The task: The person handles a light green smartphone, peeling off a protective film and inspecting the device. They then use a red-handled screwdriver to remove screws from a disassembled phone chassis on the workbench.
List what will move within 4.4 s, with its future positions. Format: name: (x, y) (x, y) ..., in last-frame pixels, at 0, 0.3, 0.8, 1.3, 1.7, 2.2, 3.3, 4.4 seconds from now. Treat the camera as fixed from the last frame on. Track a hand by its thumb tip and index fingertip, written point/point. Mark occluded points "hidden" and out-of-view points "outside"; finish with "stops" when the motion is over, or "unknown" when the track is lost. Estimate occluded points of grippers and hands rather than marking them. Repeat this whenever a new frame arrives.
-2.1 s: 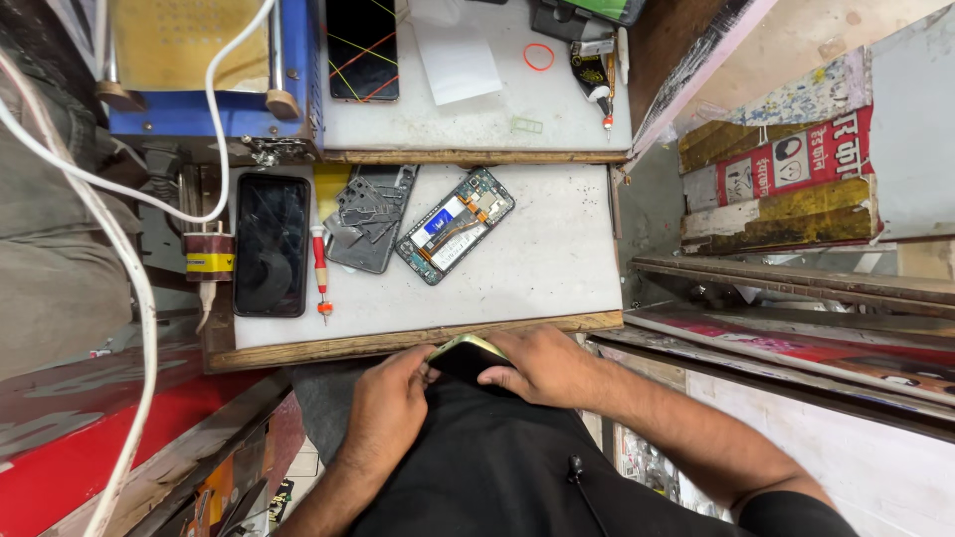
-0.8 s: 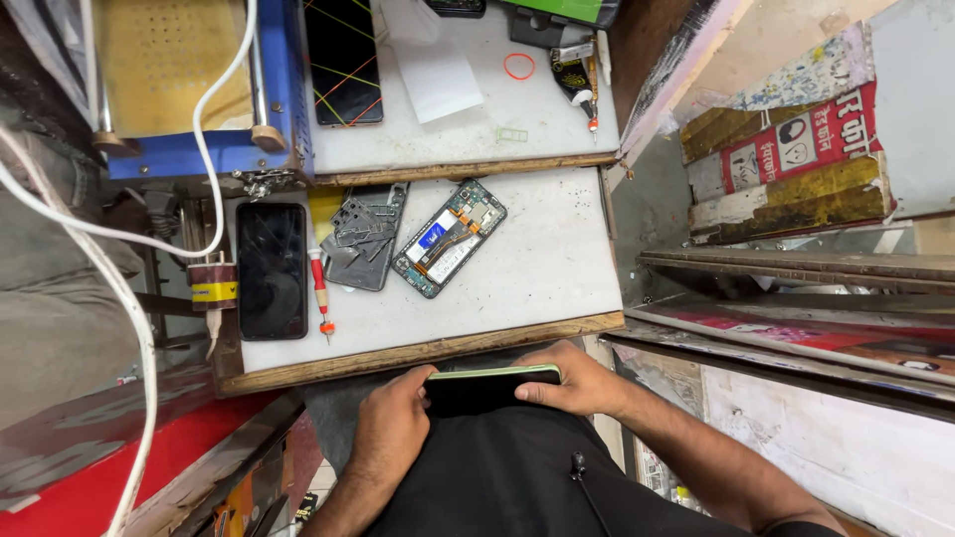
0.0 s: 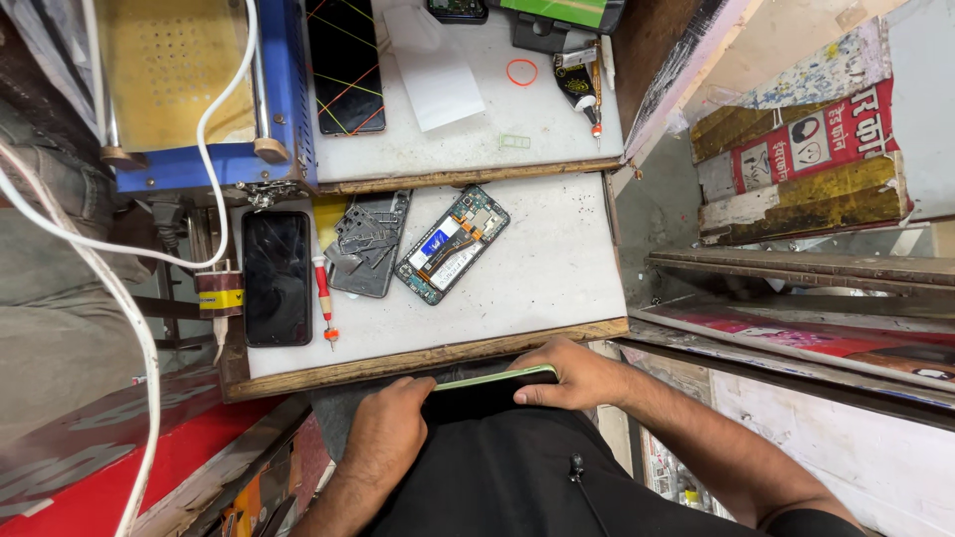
light green smartphone: (489, 392) (489, 393) (494, 390) (499, 368) (456, 291) (431, 265) (496, 245) (554, 256)
left hand: (412, 401)/(430, 382) (413, 404)/(426, 393) (432, 398)/(431, 395) (487, 381)/(485, 342) (487, 324)/(429, 249) (457, 283)/(417, 245) (510, 304)/(455, 218) (515, 329)/(515, 282)
right hand: (519, 401)/(505, 380) (518, 402)/(506, 381) (520, 401)/(507, 381) (517, 371)/(502, 353) (521, 300)/(491, 268) (482, 341)/(469, 290) (538, 272)/(528, 221) (536, 291)/(592, 231)

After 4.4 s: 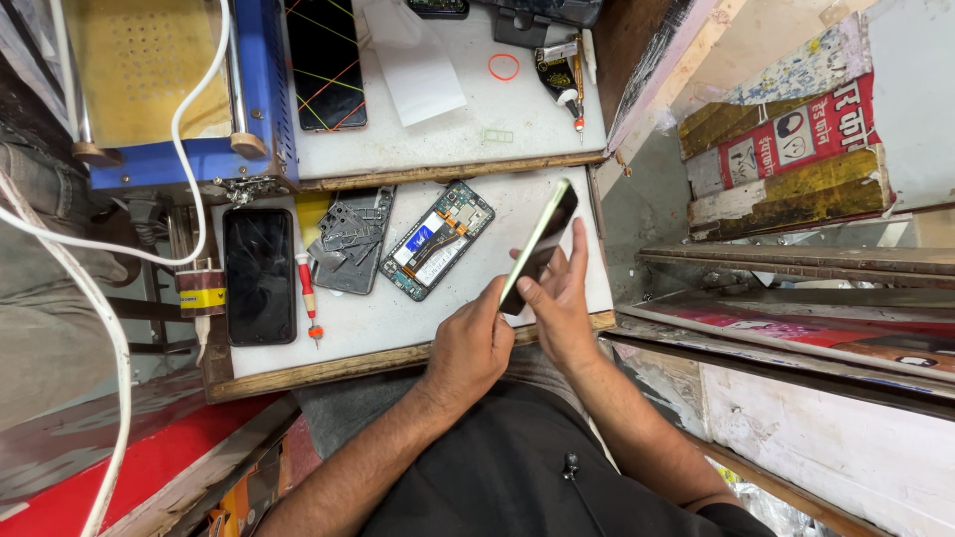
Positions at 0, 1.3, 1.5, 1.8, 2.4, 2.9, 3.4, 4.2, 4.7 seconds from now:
light green smartphone: (539, 246) (518, 277) (469, 313) (472, 377) (471, 342) (487, 337) (473, 331) (484, 344) (480, 348)
left hand: (501, 320)/(500, 273) (490, 324)/(487, 288) (444, 331)/(439, 311) (446, 345)/(447, 321) (457, 317)/(451, 282) (480, 308)/(468, 282) (293, 236)/(287, 227) (205, 229)/(189, 205) (251, 208)/(238, 216)
right hand: (521, 281)/(577, 220) (556, 250)/(535, 233) (540, 291)/(512, 271) (513, 339)/(482, 328) (488, 301)/(475, 303) (486, 293)/(470, 295) (507, 279)/(483, 278) (515, 282)/(488, 281) (511, 287)/(485, 284)

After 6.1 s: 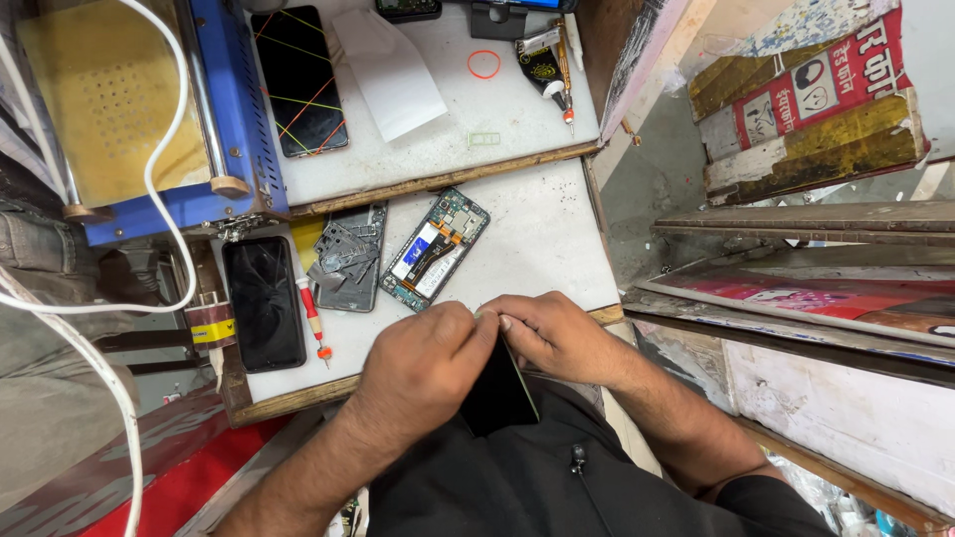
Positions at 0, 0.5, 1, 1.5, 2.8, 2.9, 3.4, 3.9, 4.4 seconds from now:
light green smartphone: (497, 385) (501, 399) (496, 410) (491, 396) (518, 271) (522, 267) (543, 255) (546, 251) (560, 245)
left hand: (477, 343)/(486, 315) (483, 355)/(489, 336) (471, 349)/(487, 339) (454, 344)/(474, 315) (497, 274)/(506, 249) (518, 278)/(517, 252) (537, 268)/(533, 248) (492, 268)/(487, 248) (509, 286)/(510, 272)
right hand: (503, 321)/(479, 321) (508, 331)/(490, 340) (505, 340)/(485, 349) (501, 357)/(481, 341) (516, 283)/(543, 251) (518, 279)/(544, 252) (538, 278)/(560, 249) (567, 241)/(604, 211) (581, 226)/(618, 202)

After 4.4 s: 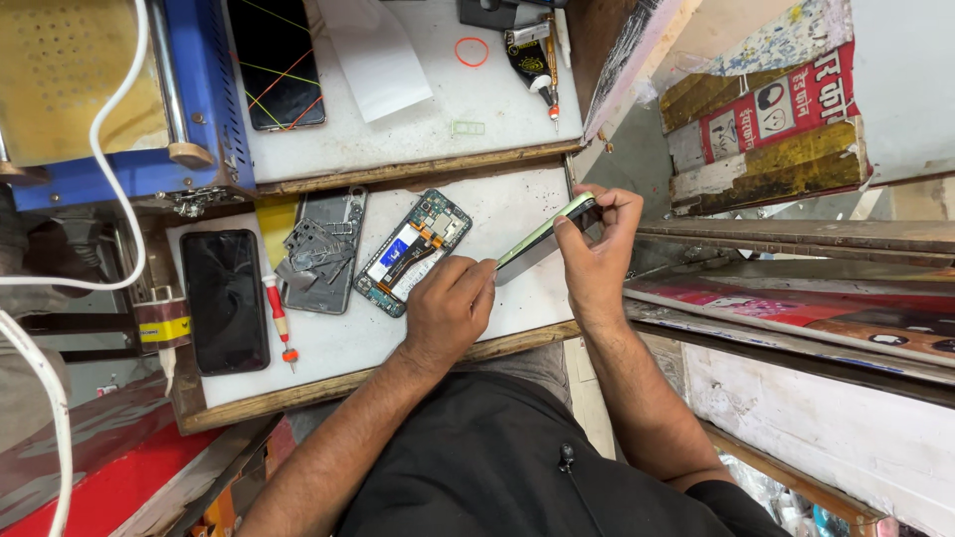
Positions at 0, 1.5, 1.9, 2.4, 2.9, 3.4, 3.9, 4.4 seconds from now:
light green smartphone: (540, 239) (545, 244) (547, 247) (544, 246) (544, 245) (539, 245) (482, 276) (463, 289)
left hand: (488, 277)/(490, 263) (497, 268)/(497, 270) (497, 279)/(495, 269) (480, 280)/(483, 266) (482, 284)/(487, 273) (476, 276)/(474, 273) (446, 302)/(459, 277) (436, 286)/(444, 268)
right hand: (561, 221)/(599, 199) (574, 222)/(609, 205) (579, 225)/(613, 209) (582, 221)/(616, 207) (581, 224)/(616, 210) (576, 222)/(608, 205) (446, 305)/(495, 278) (477, 271)/(470, 241)

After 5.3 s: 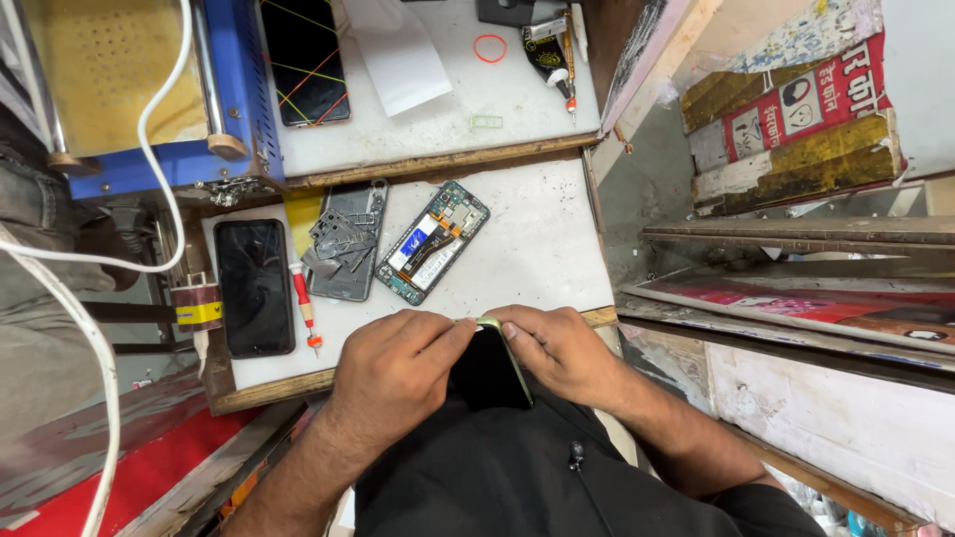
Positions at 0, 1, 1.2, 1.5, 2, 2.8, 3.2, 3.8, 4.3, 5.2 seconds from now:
light green smartphone: (489, 367) (498, 386) (506, 372) (503, 370) (502, 368) (520, 388) (499, 382) (457, 333) (492, 291) (487, 294)
left hand: (451, 338)/(465, 322) (472, 362)/(489, 341) (479, 346)/(490, 324) (476, 335)/(489, 316) (484, 337)/(490, 316) (499, 353)/(495, 337) (488, 330)/(482, 322) (388, 313)/(389, 294) (415, 292)/(418, 276) (426, 288)/(429, 267)
right hand: (506, 329)/(484, 318) (520, 350)/(496, 335) (524, 331)/(502, 324) (515, 329)/(495, 319) (513, 327)/(492, 320) (521, 329)/(502, 327) (513, 318)/(498, 328) (497, 343)/(490, 332) (523, 270)/(522, 266) (525, 259)/(525, 261)

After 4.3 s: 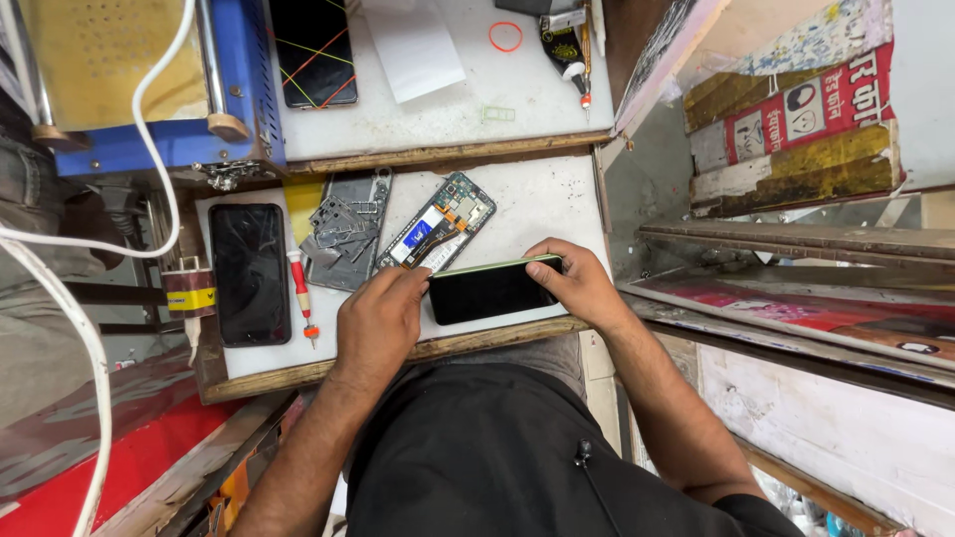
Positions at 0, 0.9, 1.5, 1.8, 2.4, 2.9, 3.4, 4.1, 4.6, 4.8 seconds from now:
light green smartphone: (495, 289) (490, 292) (521, 297) (516, 289) (523, 287) (529, 284) (509, 286) stops
left hand: (418, 288)/(422, 272) (430, 284)/(433, 263) (447, 303)/(456, 282) (443, 300)/(447, 281) (484, 283)/(490, 267) (499, 276)/(508, 260) (442, 303)/(448, 281) (440, 298)/(443, 285) (438, 296)/(444, 289) (446, 297)/(449, 291)
right hand: (527, 268)/(525, 264) (529, 258)/(528, 260) (561, 256)/(556, 264) (591, 220)/(556, 233) (589, 237)/(560, 241) (583, 239)/(557, 248) (577, 235)/(552, 241) (563, 229)/(551, 237) (567, 232)/(555, 242) (582, 241)/(561, 245)

